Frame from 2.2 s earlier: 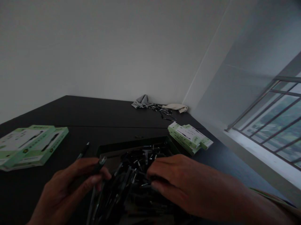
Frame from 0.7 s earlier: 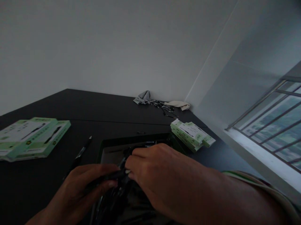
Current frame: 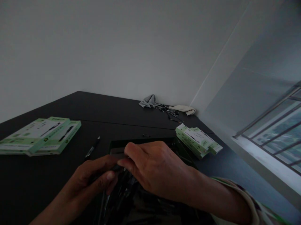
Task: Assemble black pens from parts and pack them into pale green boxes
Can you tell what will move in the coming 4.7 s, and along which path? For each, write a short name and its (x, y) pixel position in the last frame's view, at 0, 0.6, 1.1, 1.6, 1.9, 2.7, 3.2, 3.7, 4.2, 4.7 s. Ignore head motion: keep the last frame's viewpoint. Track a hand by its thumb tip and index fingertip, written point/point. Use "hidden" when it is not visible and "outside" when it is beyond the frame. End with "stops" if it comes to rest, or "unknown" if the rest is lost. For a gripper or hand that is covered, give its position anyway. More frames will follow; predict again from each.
black pen barrel: (104, 174) (107, 171) (107, 168) (105, 165) (105, 170) (103, 178) (103, 195) (111, 187) (107, 182) (113, 177)
silver cone pen tip: (129, 167) (119, 161) (119, 156) (119, 152) hidden hidden hidden hidden (125, 169) (128, 165)
left hand: (112, 174)/(116, 180) (107, 172)/(112, 182) (108, 170)/(118, 166) (109, 168)/(116, 169) (108, 173)/(117, 176) (106, 180)/(106, 195) (102, 190)/(106, 207) (104, 189)/(115, 187) (107, 187)/(116, 194) (114, 183)/(121, 173)
right hand: (121, 165)/(129, 163) (116, 167)/(128, 173) (115, 157)/(123, 164) (115, 156)/(125, 165) (117, 160)/(130, 175) (114, 169)/(128, 181) (108, 184)/(125, 195) (114, 179)/(124, 195) (125, 175)/(123, 184) (125, 163)/(133, 174)

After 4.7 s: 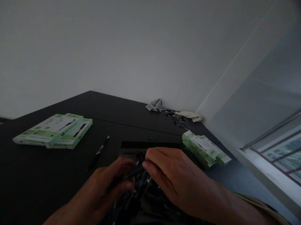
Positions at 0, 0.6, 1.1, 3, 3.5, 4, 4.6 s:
black pen barrel: (127, 176) (127, 172) (129, 174) (129, 169) (153, 175) (133, 156) hidden
silver cone pen tip: (147, 165) (150, 161) hidden (129, 116) (151, 121) (138, 113) hidden
left hand: (129, 182)/(134, 173) (126, 178)/(129, 182) (128, 182)/(130, 184) unknown
right hand: (144, 163)/(151, 175) (150, 164)/(154, 173) (149, 165)/(161, 175) outside/(131, 167) outside/(151, 176) outside/(144, 162) (174, 182)/(163, 159)

